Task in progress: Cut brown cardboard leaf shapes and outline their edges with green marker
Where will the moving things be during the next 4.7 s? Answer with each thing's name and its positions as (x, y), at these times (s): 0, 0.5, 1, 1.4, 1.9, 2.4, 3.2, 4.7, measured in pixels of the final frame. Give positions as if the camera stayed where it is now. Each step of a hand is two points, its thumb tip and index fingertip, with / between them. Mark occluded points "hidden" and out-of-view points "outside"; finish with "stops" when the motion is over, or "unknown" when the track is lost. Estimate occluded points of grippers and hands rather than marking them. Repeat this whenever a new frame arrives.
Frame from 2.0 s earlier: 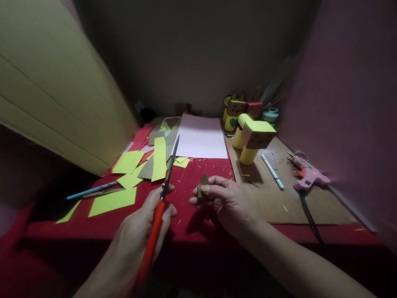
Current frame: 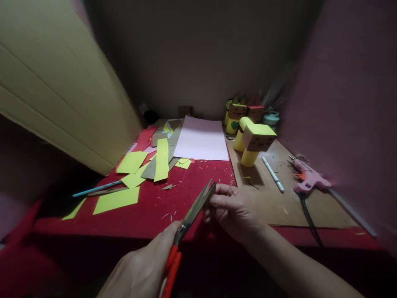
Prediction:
scissors with red and yellow handles: hidden hidden hidden (176, 192) (182, 188) (182, 185) (186, 187) (189, 219)
brown cardboard leaf shape: (210, 195) (209, 196) (208, 196) (200, 211) (207, 210) (209, 208) (209, 209) (229, 198)
right hand: (209, 200)/(209, 198) (208, 200)/(209, 198) (207, 201)/(211, 200) (198, 221)/(203, 224) (200, 216)/(204, 215) (209, 218)/(205, 213) (209, 214)/(213, 218) (230, 200)/(237, 194)

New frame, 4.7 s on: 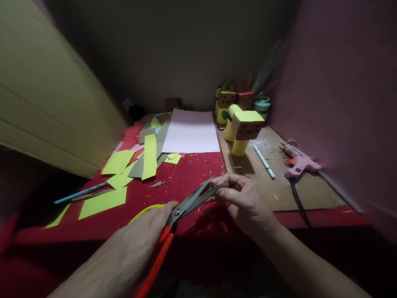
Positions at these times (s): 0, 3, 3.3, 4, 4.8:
scissors with red and yellow handles: (174, 217) hidden (153, 204) (172, 184) (182, 177)
brown cardboard leaf shape: (214, 191) (208, 193) (207, 192) (197, 205) (193, 207)
right hand: (215, 193)/(222, 187) (209, 196)/(215, 192) (208, 192)/(212, 191) (198, 208)/(198, 206) (193, 212)/(196, 214)

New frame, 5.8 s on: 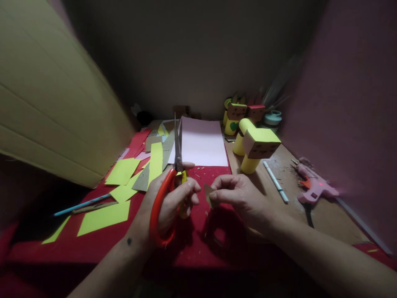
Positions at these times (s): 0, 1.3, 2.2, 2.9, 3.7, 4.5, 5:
scissors with red and yellow handles: (177, 174) (204, 209) hidden (187, 198) (186, 198) (184, 199) (197, 214)
brown cardboard leaf shape: (210, 196) (222, 182) (219, 182) (223, 184) (222, 189) (214, 208) (226, 185)
left hand: (197, 179)/(196, 168) (198, 222)/(206, 206) unknown
right hand: (208, 198)/(213, 198) (223, 179)/(226, 179) (219, 182)/(223, 183) (223, 186)/(228, 185) (222, 189)/(225, 190) (224, 206)/(212, 204) (228, 188)/(230, 187)

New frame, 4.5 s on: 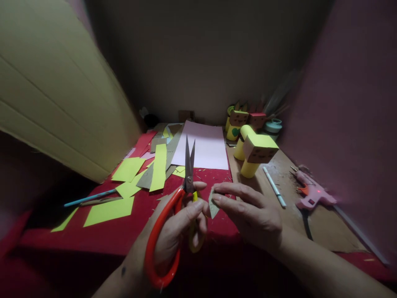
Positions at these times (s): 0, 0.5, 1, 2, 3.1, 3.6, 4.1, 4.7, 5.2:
scissors with red and yellow handles: (185, 195) (198, 211) (191, 202) (195, 189) (193, 189) (195, 216) (190, 218) (190, 219) (194, 203)
brown cardboard leaf shape: (213, 204) (225, 184) (221, 185) (215, 198) (211, 198) (222, 189) (218, 196) (218, 197) (214, 193)
left hand: (204, 198)/(211, 194) (198, 224)/(204, 198) (198, 210)/(196, 189) (215, 200)/(207, 182) (214, 200)/(205, 183) (194, 230)/(202, 204) (184, 236)/(194, 209) (187, 239)/(196, 216) unknown
right hand: (222, 203)/(211, 199) (226, 187)/(229, 186) (222, 189)/(225, 189) (215, 195)/(218, 192) (213, 193)/(216, 194) (217, 187)/(220, 188) stops

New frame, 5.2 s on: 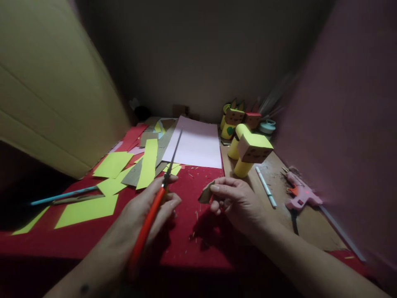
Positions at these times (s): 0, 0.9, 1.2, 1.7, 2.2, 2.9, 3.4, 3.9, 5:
scissors with red and yellow handles: (184, 203) (192, 176) (188, 174) (184, 175) (188, 175) (170, 163) (166, 161) stops
brown cardboard leaf shape: (207, 193) (209, 188) (206, 186) (207, 187) (207, 187) (205, 187) (205, 186) (201, 189) (286, 130)
right hand: (210, 186)/(212, 188) (215, 178)/(214, 188) (210, 181)/(210, 186) (208, 185)/(213, 189) (207, 185)/(213, 189) (205, 185)/(210, 189) (205, 185)/(208, 188) (203, 186)/(207, 187) (280, 138)/(281, 131)

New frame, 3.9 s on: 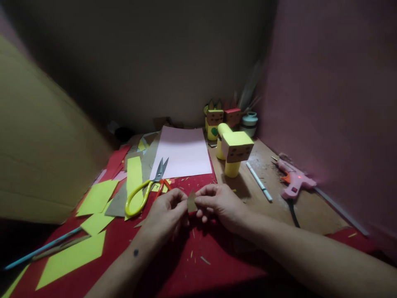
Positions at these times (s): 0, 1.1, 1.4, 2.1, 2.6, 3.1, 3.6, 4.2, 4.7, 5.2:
brown cardboard leaf shape: (192, 202) (256, 126) (248, 122) (244, 128) (244, 128) (244, 129) (244, 127) (244, 128) (250, 158) (228, 218)
brown cardboard leaf shape: hidden (205, 135) (231, 124) (232, 129) (231, 129) (232, 131) (232, 130) (232, 130) (214, 154) (211, 218)
left hand: (192, 199)/(188, 207) (206, 140)/(204, 145) (231, 123)/(227, 127) (231, 128)/(227, 132) (230, 129)/(226, 135) (229, 130)/(225, 135) (229, 131)/(224, 135) (229, 130)/(225, 135) (212, 157)/(208, 164) (212, 212)/(204, 224)
right hand: (193, 199)/(197, 199) (253, 135)/(252, 128) (251, 122)/(251, 119) (248, 130)/(247, 127) (248, 128)/(246, 127) (247, 130)/(247, 128) (248, 131)/(250, 120) (248, 132)/(252, 129) (260, 162)/(256, 160) (238, 220)/(229, 218)

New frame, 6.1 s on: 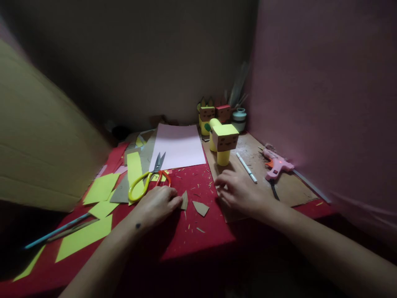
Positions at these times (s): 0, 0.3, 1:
white marker with green band: (246, 167) (240, 159) (246, 178)
left hand: (184, 198)/(174, 206) (185, 192)/(179, 202) (231, 211)/(231, 205)
right hand: (221, 188)/(218, 191) (240, 164)/(242, 162) (238, 181)/(242, 181)

